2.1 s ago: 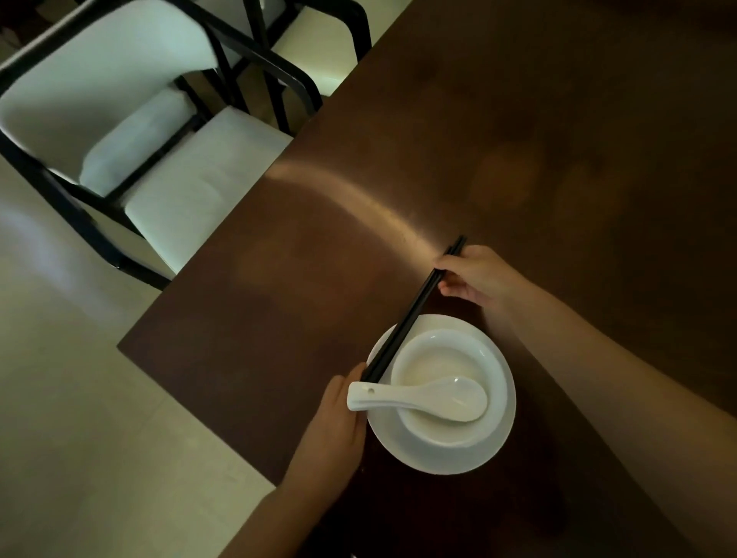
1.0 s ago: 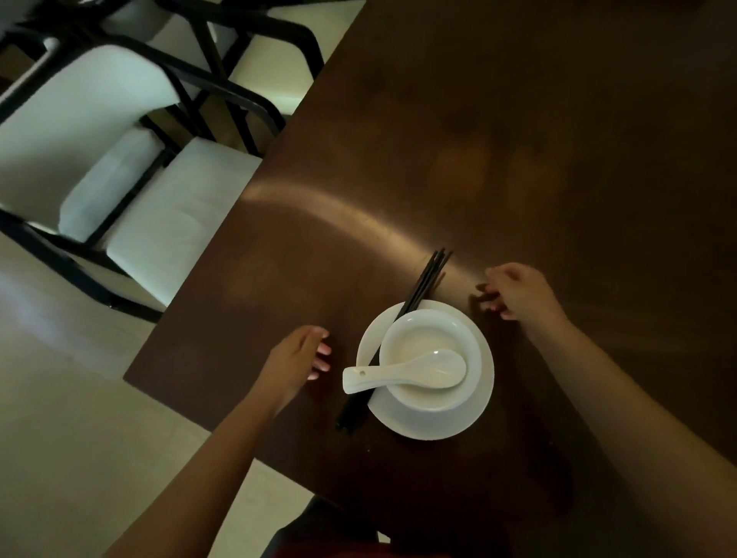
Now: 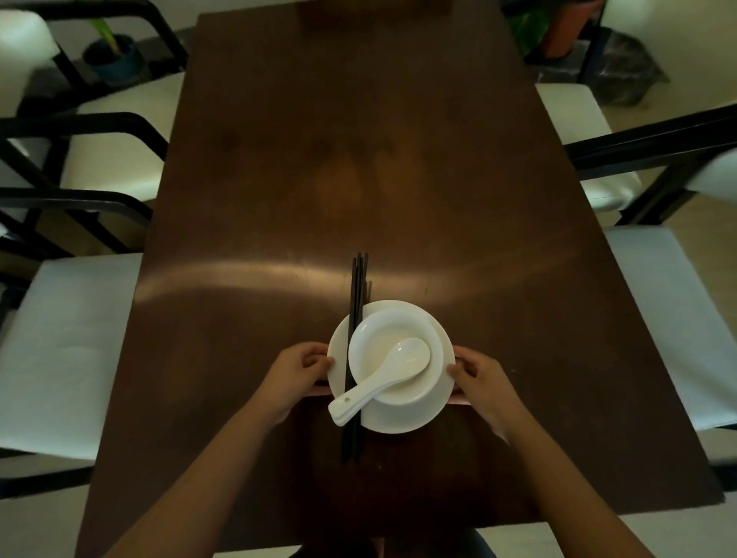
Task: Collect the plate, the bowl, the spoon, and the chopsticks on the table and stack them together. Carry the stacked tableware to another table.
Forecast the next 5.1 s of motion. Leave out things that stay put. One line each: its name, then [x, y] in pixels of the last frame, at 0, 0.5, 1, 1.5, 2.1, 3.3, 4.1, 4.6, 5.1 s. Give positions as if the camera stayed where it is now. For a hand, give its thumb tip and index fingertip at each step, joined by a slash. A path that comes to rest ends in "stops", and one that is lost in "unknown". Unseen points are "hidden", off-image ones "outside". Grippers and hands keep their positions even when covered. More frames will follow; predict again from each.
stack of white plates: [391, 367] [423, 368] [572, 409] outside hidden hidden hidden hidden hidden
stack of small white bowls: [395, 354] [429, 348] [595, 382] outside hidden hidden hidden hidden hidden
stack of white soup spoons: [383, 376] [415, 370] [572, 409] outside hidden hidden hidden hidden hidden
bundle of black chopsticks: [352, 345] [383, 343] [513, 361] outside outside hidden hidden hidden hidden
left hand: [330, 359]/[338, 353] [361, 351]/[370, 346] [473, 355]/[482, 348] outside outside unknown
right hand: [444, 362]/[436, 343] [482, 362]/[471, 344] [650, 422]/[641, 397] outside unknown

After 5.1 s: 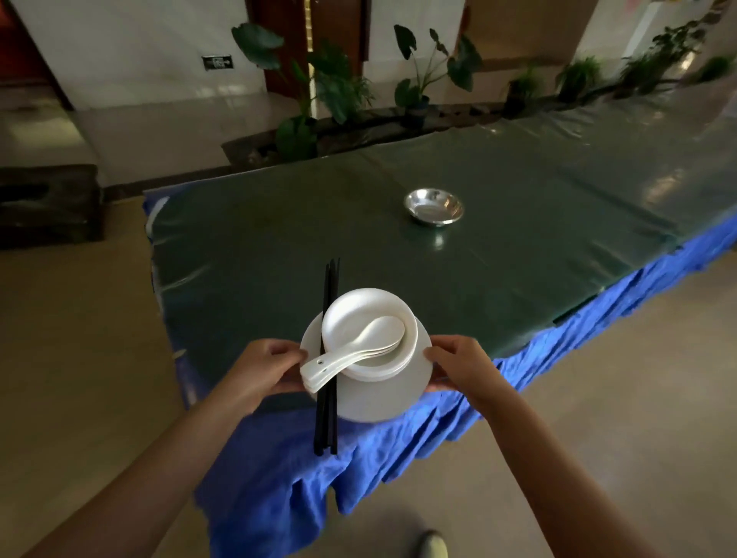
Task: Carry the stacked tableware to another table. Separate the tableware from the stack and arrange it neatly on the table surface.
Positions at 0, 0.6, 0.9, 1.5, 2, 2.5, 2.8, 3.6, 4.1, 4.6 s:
stack of white plates: [366, 361] [381, 288] [377, 284] [374, 291] stops
stack of small white bowls: [370, 334] [379, 276] [374, 275] [372, 285] [375, 275] stops
stack of white soup spoons: [356, 349] [376, 286] [373, 284] [372, 295] [374, 281] [374, 278] [350, 261] [245, 292] stops
bundle of black chopsticks: [328, 351] [355, 286] [354, 284] [350, 291] stops
left hand: [306, 355]/[316, 359] [340, 296]/[349, 289] [341, 294]/[349, 287] [343, 300]/[344, 298] [344, 281]/[352, 297] [367, 291]/[373, 290] [341, 275]/[350, 273] [247, 309]/[248, 307] [325, 285]/[309, 290] [379, 316]/[364, 319]
right hand: [430, 351]/[413, 348] [418, 280]/[404, 277] [409, 278]/[396, 275] [402, 280]/[390, 280] [406, 255]/[398, 257] [389, 258]/[385, 258] [358, 238]/[352, 239] [248, 274]/[242, 273] [313, 243]/[323, 244] [325, 260]/[326, 263]

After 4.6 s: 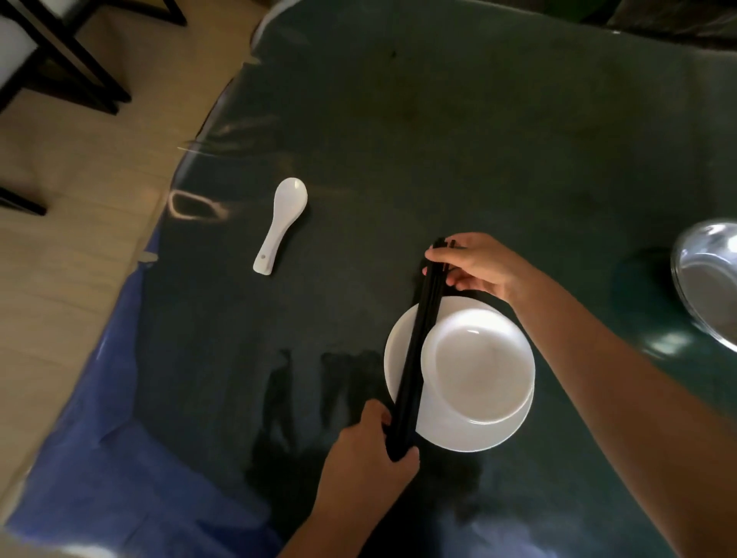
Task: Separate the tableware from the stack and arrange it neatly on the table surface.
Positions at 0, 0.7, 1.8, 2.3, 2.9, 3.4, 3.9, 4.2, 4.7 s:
stack of white plates: [458, 375] [458, 375] [458, 375] [458, 375] [458, 375] [486, 357] [561, 283] stops
stack of small white bowls: [479, 366] [479, 366] [479, 366] [479, 366] [475, 365] [588, 326] [654, 279] [489, 229] [420, 229]
bundle of black chopsticks: [419, 343] [345, 239] [335, 237] [342, 229] [348, 241] stops
left hand: [420, 438]/[396, 415] [322, 305]/[318, 292] [318, 315]/[324, 278] [334, 317]/[323, 272] [394, 369]/[398, 368] [429, 350]/[440, 347] [512, 280]/[505, 293] [423, 183]/[435, 212] [380, 224]/[395, 214]
right hand: [425, 256]/[427, 256] [369, 171]/[370, 167] [353, 204]/[347, 170] [373, 180]/[374, 153] [507, 370]/[495, 342] [610, 353]/[611, 333] [673, 310]/[668, 286] [518, 243]/[513, 228] [443, 237]/[442, 230]

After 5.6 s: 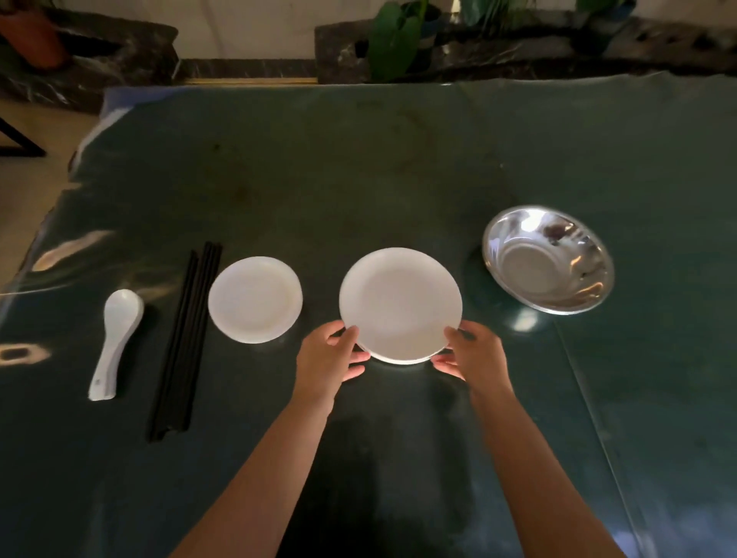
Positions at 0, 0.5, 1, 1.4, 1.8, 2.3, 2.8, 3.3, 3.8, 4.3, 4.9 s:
stack of white plates: [401, 305] [399, 278] [399, 263] [399, 256] stops
stack of small white bowls: [256, 299] [256, 299] [256, 299] [256, 299] [256, 299] [255, 284] [274, 250] [273, 259] [247, 254] stops
bundle of black chopsticks: [187, 339] [187, 339] [187, 339] [187, 339] [187, 339] [187, 339] [187, 339] [187, 339] [175, 330] [184, 328] [189, 270]
left hand: [353, 330]/[349, 321] [355, 302]/[352, 294] [355, 286]/[352, 282] [312, 342]/[318, 340] [215, 312]/[195, 284] [212, 297]/[230, 281] [236, 249]/[245, 247] [233, 255]/[243, 261] [194, 379]/[146, 355] [187, 382]/[157, 360] [194, 309]/[167, 293]
right hand: [446, 333]/[446, 326] [442, 308]/[439, 299] [441, 292]/[439, 283] [415, 317]/[412, 318] [290, 294]/[296, 251] [294, 276]/[285, 252] [314, 248]/[307, 223] [309, 255]/[307, 231] [194, 309]/[152, 284] [198, 297]/[179, 302] [201, 240]/[177, 244]

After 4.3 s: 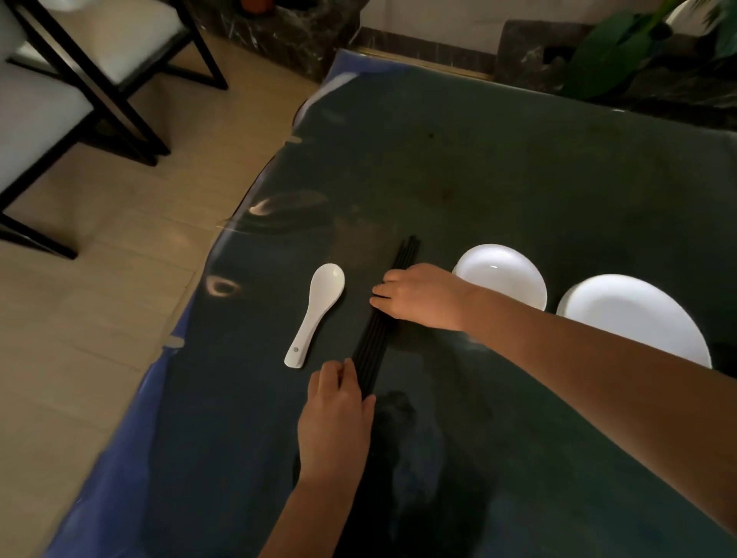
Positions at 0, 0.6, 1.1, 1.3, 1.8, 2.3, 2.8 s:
stack of white soup spoons: [316, 311] [316, 311] [316, 311] [316, 311] [318, 308] [331, 249] [333, 242]
bundle of black chopsticks: [378, 324] [392, 264] [395, 262] [394, 259] [386, 256] stops
left hand: [375, 386]/[349, 348] [392, 308]/[367, 281] [395, 302]/[363, 270] [383, 310]/[364, 279] [306, 364]/[300, 349] [321, 296]/[312, 278] [322, 290]/[310, 269]
right hand: [396, 296]/[371, 292] [408, 236]/[381, 230] [414, 241]/[390, 218] [407, 227]/[397, 207] [341, 269]/[335, 263] [352, 219]/[349, 213] [349, 212]/[351, 206]

